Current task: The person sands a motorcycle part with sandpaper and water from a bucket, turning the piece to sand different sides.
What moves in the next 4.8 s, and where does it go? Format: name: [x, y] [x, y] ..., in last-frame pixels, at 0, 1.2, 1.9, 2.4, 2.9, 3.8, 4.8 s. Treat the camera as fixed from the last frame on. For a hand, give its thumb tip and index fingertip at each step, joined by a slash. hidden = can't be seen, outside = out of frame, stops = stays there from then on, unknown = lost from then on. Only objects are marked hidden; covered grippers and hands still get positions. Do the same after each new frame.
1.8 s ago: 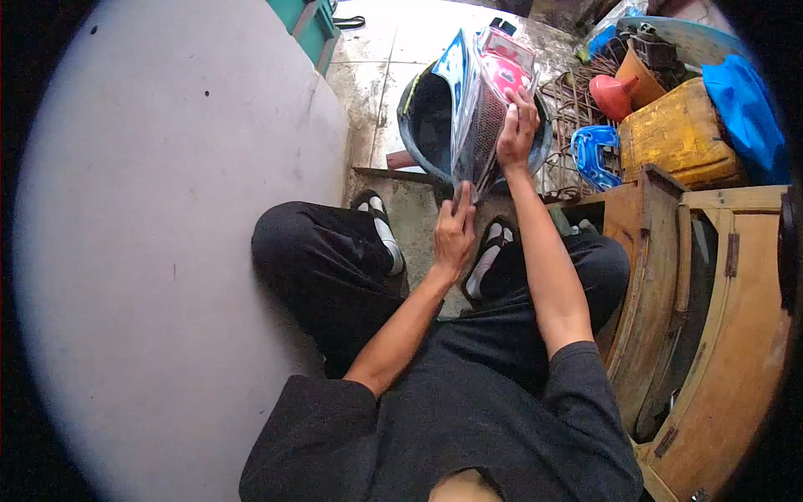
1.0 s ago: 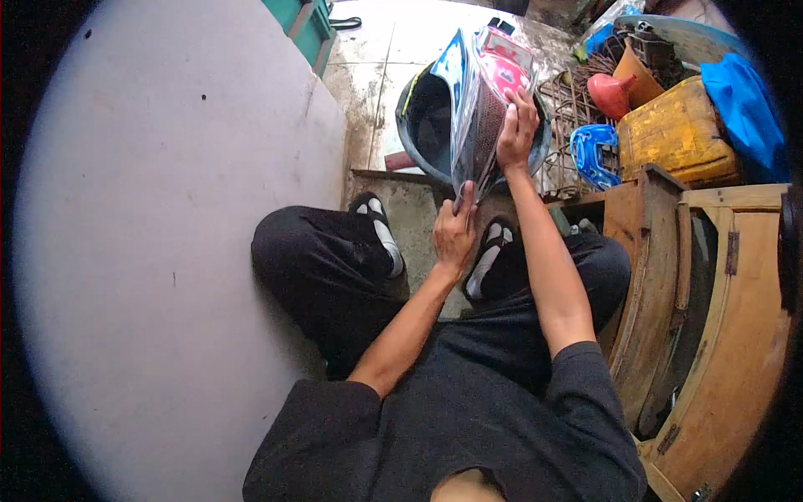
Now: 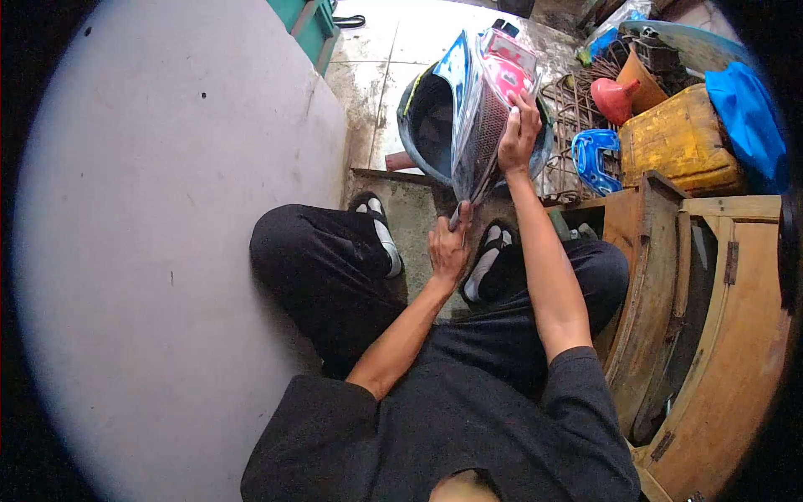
left hand: [463, 228]/[466, 202] [470, 212]/[466, 183] [466, 223]/[462, 196] [467, 225]/[462, 199] [468, 227]/[469, 201] [471, 217]/[469, 188] [469, 226]/[465, 198]

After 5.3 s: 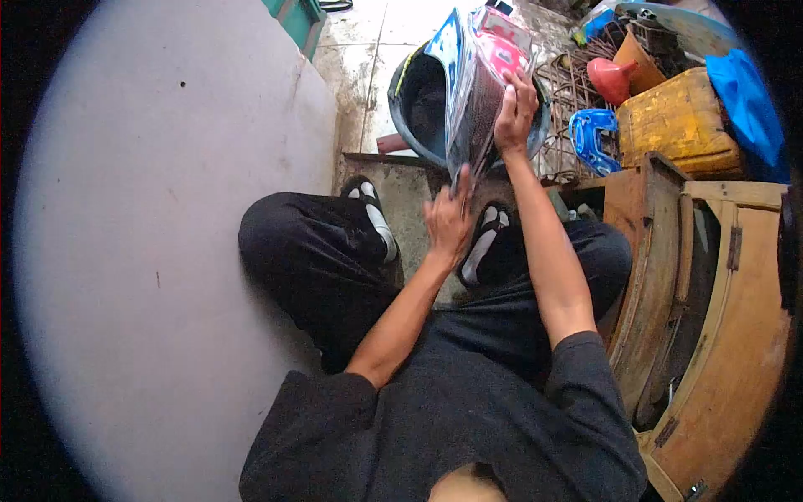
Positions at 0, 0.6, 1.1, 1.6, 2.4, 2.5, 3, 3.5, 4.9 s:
folded piece of sandpaper: [459, 179] [455, 192] [465, 175] [459, 177] [455, 189] [450, 181] [433, 160] [455, 178] [431, 100]
left hand: [466, 203]/[462, 174] [462, 207]/[461, 178] [472, 192]/[471, 161] [467, 195]/[466, 165] [461, 207]/[458, 181] [458, 200]/[453, 174] [438, 170]/[444, 171] [465, 201]/[460, 175] [435, 106]/[429, 106]
right hand: [510, 91]/[505, 75] [511, 90]/[504, 74] [510, 91]/[503, 75] [511, 89]/[506, 73] [511, 88]/[505, 72] [511, 89]/[506, 73] [511, 89]/[506, 75] [510, 89]/[506, 74] [535, 75]/[503, 74]

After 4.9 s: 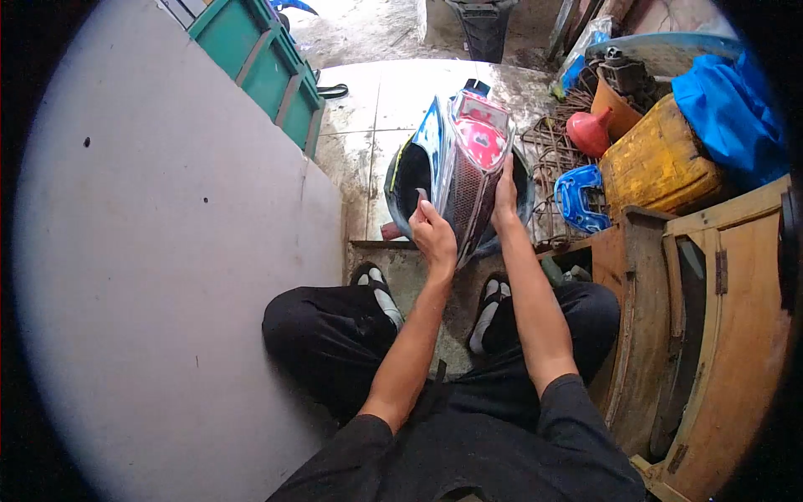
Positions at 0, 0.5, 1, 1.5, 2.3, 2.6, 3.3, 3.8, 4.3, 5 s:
pink and blue motorcycle fender: [470, 169] [468, 131] [491, 134] [507, 152] [490, 159] stops
folded piece of sandpaper: [422, 195] [411, 157] [427, 154] [433, 149] [427, 169] hidden hidden hidden hidden hidden
left hand: [425, 201]/[421, 199] [409, 157]/[411, 161] [426, 151]/[437, 163] [431, 149]/[433, 152] [425, 164]/[427, 170] [436, 190]/[440, 192] [427, 173]/[430, 180] [436, 179]/[434, 180] [430, 182]/[435, 187] [447, 148]/[460, 147]
right hand: [512, 155]/[485, 157] [515, 127]/[490, 129] [586, 157]/[530, 133] [557, 199]/[527, 167] [470, 179]/[542, 173] [473, 179]/[544, 177] stops

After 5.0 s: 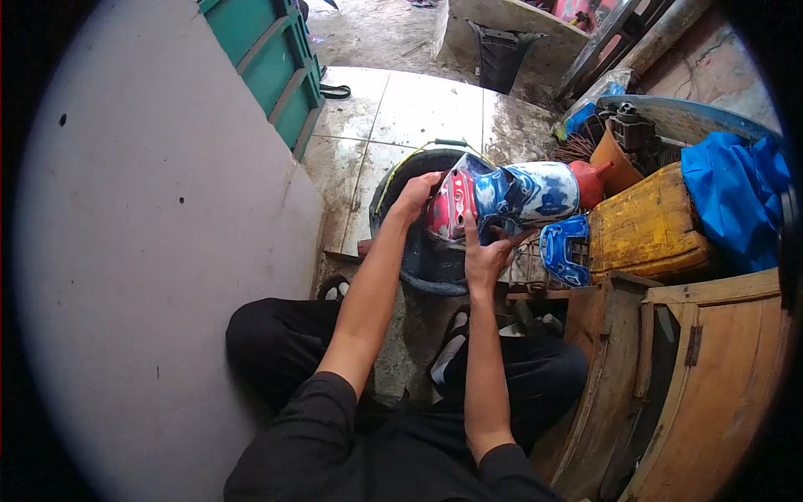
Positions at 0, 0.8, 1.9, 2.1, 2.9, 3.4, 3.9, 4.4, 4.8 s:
pink and blue motorcycle fender: [489, 200] [487, 200] [491, 156] [488, 161] [466, 198] [455, 207] stops
folded piece of sandpaper: hidden [417, 215] hidden hidden hidden [397, 226] [393, 243] [405, 254] [396, 277]
left hand: [441, 177]/[455, 178] [424, 215]/[417, 207] [418, 206]/[431, 202] [411, 219]/[423, 217] [406, 247]/[408, 249] [386, 225]/[390, 223] [388, 255]/[390, 242] [425, 279]/[415, 257] [403, 290]/[399, 286]
right hand: [464, 220]/[534, 229] [467, 222]/[535, 225] [587, 125]/[585, 107] [574, 121]/[560, 109] [523, 154]/[512, 155] [488, 166]/[526, 155] [445, 205]/[498, 174] stops

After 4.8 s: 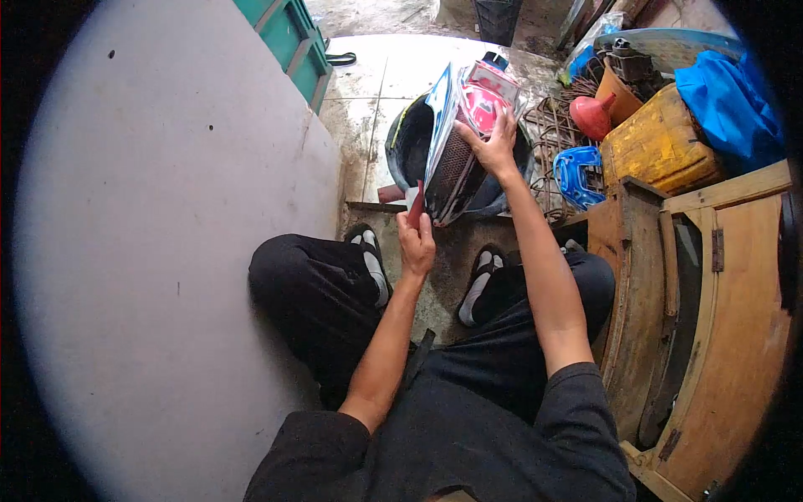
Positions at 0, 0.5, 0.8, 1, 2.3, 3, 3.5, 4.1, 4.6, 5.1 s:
folded piece of sandpaper: [415, 202] [416, 200] [431, 222] [425, 208] [417, 203] [424, 219] [418, 205] [427, 218] [418, 207] [428, 209]
left hand: [423, 213]/[419, 212] [425, 209]/[422, 188] [441, 231]/[433, 207] [439, 222]/[429, 198] [428, 213]/[420, 192] [436, 225]/[427, 201] [433, 214]/[421, 193] [438, 225]/[425, 205] [430, 212]/[416, 194] [443, 218]/[427, 198]

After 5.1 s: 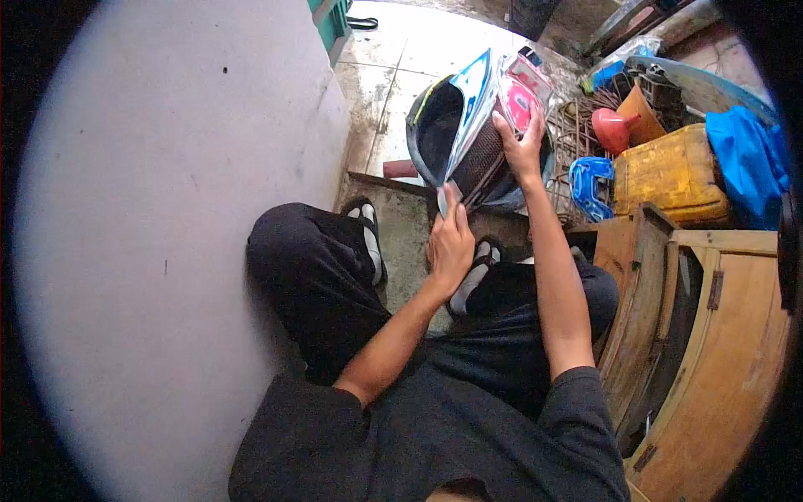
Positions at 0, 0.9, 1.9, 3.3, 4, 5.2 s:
folded piece of sandpaper: [448, 196] [444, 183] [454, 197] [437, 193] [449, 193] [452, 177]
left hand: [463, 208]/[447, 184] [456, 197]/[443, 174] [463, 209]/[451, 190] [446, 200]/[439, 183] [456, 206]/[448, 187] [458, 186]/[450, 167]

